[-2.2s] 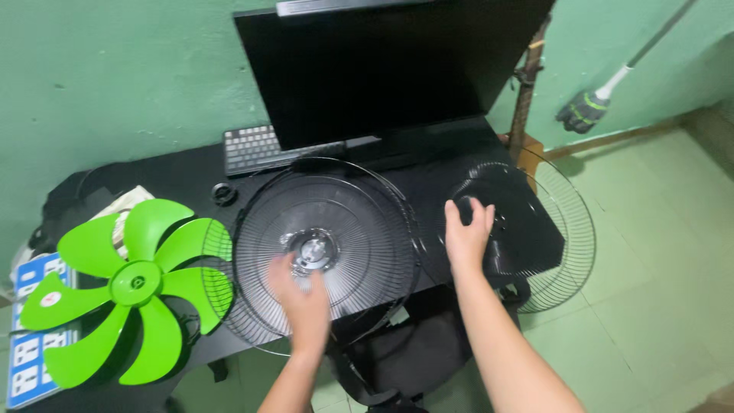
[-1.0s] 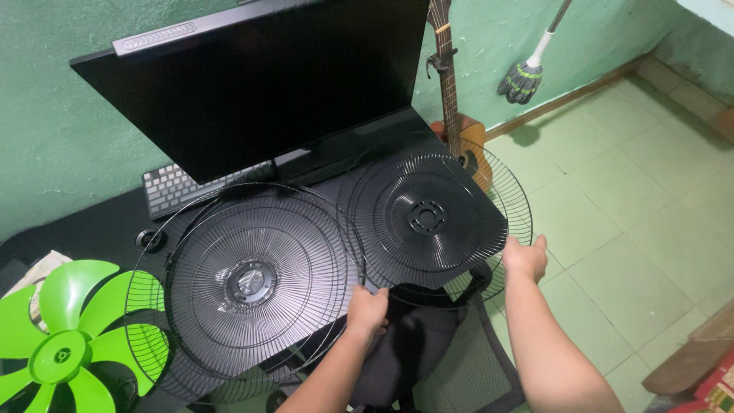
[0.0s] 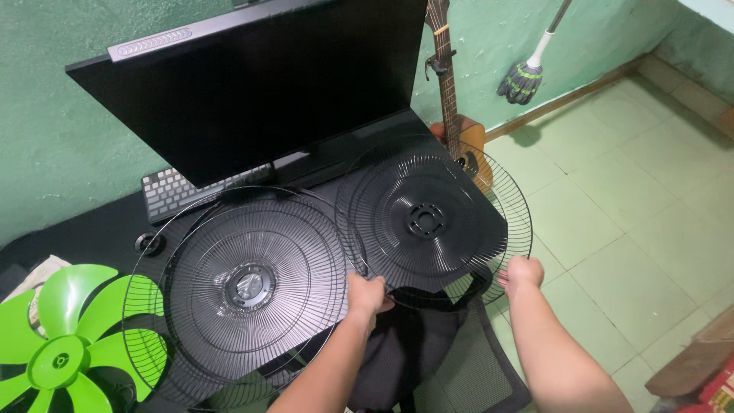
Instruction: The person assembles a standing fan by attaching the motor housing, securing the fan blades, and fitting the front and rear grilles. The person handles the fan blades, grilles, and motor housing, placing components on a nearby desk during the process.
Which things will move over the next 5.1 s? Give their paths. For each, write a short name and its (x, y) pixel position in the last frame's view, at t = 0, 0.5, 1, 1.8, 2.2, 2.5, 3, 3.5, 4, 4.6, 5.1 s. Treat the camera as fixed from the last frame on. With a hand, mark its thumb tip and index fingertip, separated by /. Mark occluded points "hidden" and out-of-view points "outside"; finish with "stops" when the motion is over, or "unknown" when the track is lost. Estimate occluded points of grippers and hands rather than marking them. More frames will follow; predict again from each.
black wire rear fan grille: (427, 220) (432, 228) (439, 219) (365, 229) (230, 292) outside outside outside outside outside outside
left hand: (382, 280)/(362, 274) (379, 285)/(366, 270) (367, 269)/(361, 254) (282, 320)/(274, 283) outside/(168, 378) outside outside outside outside outside outside
right hand: (516, 255)/(519, 254) (475, 222)/(502, 198) (461, 220)/(486, 196) (388, 186)/(405, 151) (255, 199)/(267, 141) (74, 277)/(62, 202) outside outside unknown

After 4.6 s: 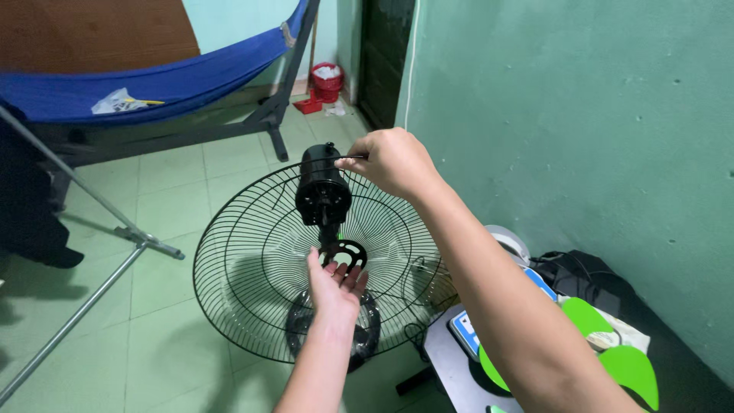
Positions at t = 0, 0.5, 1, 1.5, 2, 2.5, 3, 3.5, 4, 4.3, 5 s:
black wire rear fan grille: (341, 258) (332, 243) (336, 232) (328, 217) stops
left hand: (314, 252)/(337, 261) (318, 254)/(336, 264) (315, 236)/(340, 251) (316, 224)/(343, 239) (318, 222)/(339, 236) (323, 223)/(342, 229) (324, 225)/(340, 234) (325, 219)/(337, 232) (325, 222)/(341, 227) (324, 220)/(338, 231) (299, 218)/(281, 238)
right hand: (338, 166)/(353, 159) (333, 150)/(348, 145) (343, 146)/(358, 142) (344, 136)/(358, 131) (347, 137)/(359, 133) (355, 138)/(365, 133) (368, 143)/(369, 136) (350, 144)/(357, 122) (345, 206)/(355, 173) (355, 224)/(351, 232) (363, 216)/(357, 243)

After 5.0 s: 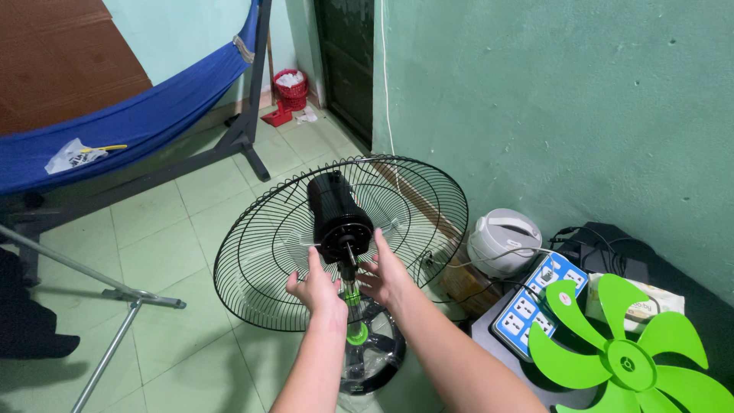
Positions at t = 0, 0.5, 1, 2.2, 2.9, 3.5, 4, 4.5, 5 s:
left hand: (313, 250)/(296, 272) (330, 243)/(331, 264) (326, 242)/(342, 255) (353, 243)/(344, 255) (358, 249)/(341, 255) (348, 245)/(341, 254) (345, 239)/(354, 253) (347, 241)/(344, 254) (343, 240)/(342, 255)
right hand: (378, 232)/(374, 258) (412, 270)/(412, 291) (418, 275)/(428, 294) (419, 271)/(411, 281) (420, 273)/(412, 285) (420, 273)/(412, 283) (419, 279)/(411, 291) stops

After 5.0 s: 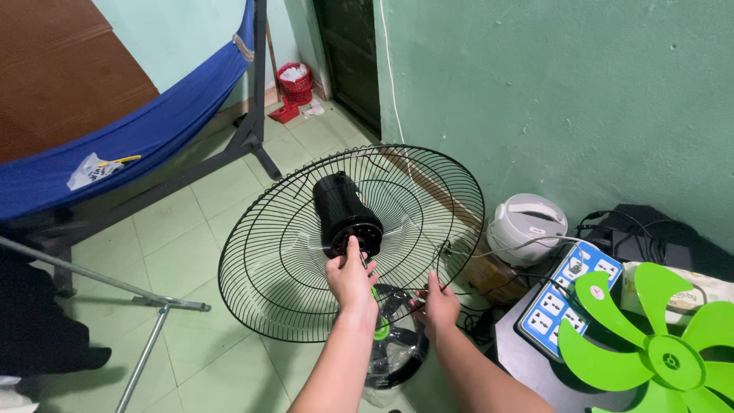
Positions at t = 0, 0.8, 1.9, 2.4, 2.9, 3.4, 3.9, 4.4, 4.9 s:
left hand: (352, 239)/(353, 253) (351, 243)/(359, 254) (356, 236)/(362, 257) (353, 235)/(355, 253) (323, 233)/(324, 241) (256, 189)/(312, 181) (279, 173)/(312, 164) (273, 189)/(304, 178) (266, 181)/(292, 172)
right hand: (432, 272)/(425, 286) (442, 263)/(437, 277) (375, 229)/(369, 251) (381, 226)/(374, 246) (379, 225)/(372, 244) (381, 225)/(372, 244) (380, 227)/(372, 247) (383, 227)/(375, 247) (430, 276)/(438, 285)

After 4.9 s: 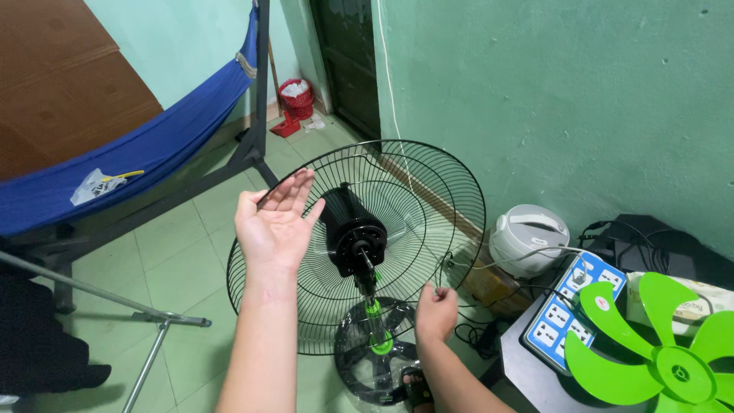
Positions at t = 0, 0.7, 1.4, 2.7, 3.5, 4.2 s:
left hand: (263, 189)/(288, 181) (266, 186)/(293, 179) (262, 179)/(287, 175) (328, 251)/(340, 264) (333, 242)/(360, 264) (335, 238)/(368, 260)
right hand: (428, 285)/(437, 294) (457, 233)/(464, 233) (459, 239)/(462, 244) (452, 233)/(455, 241) (351, 236)/(373, 248) (352, 229)/(372, 248)

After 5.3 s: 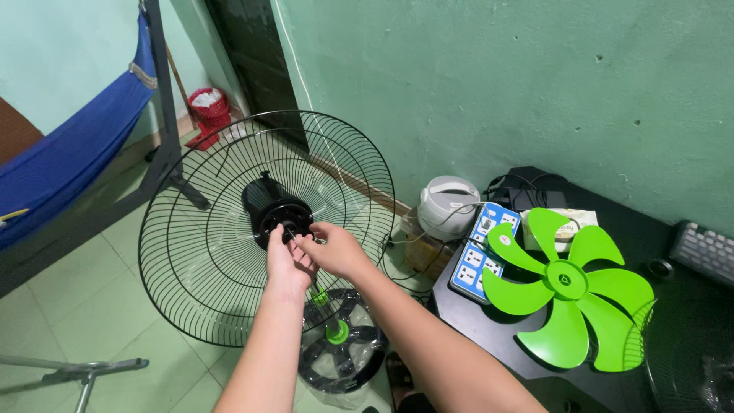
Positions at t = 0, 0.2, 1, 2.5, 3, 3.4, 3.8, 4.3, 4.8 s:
black plastic grille lock nut: hidden hidden hidden hidden (577, 358) (577, 358) (577, 358) (577, 358) (583, 342)
left hand: (278, 226)/(301, 231) (279, 228)/(300, 231) (287, 246)/(304, 253) (584, 302)/(579, 301) (564, 333)/(542, 325) (577, 379)/(569, 341) (556, 362)/(553, 344) (564, 374)/(567, 342) (600, 351)/(582, 330)
right hand: (299, 240)/(313, 227) (302, 242)/(319, 226) (318, 229)/(347, 205) (629, 306)/(612, 302) (629, 325)/(623, 322) (573, 342)/(571, 339) (584, 344)/(585, 339) (589, 340)/(585, 337) (612, 333)/(604, 326)

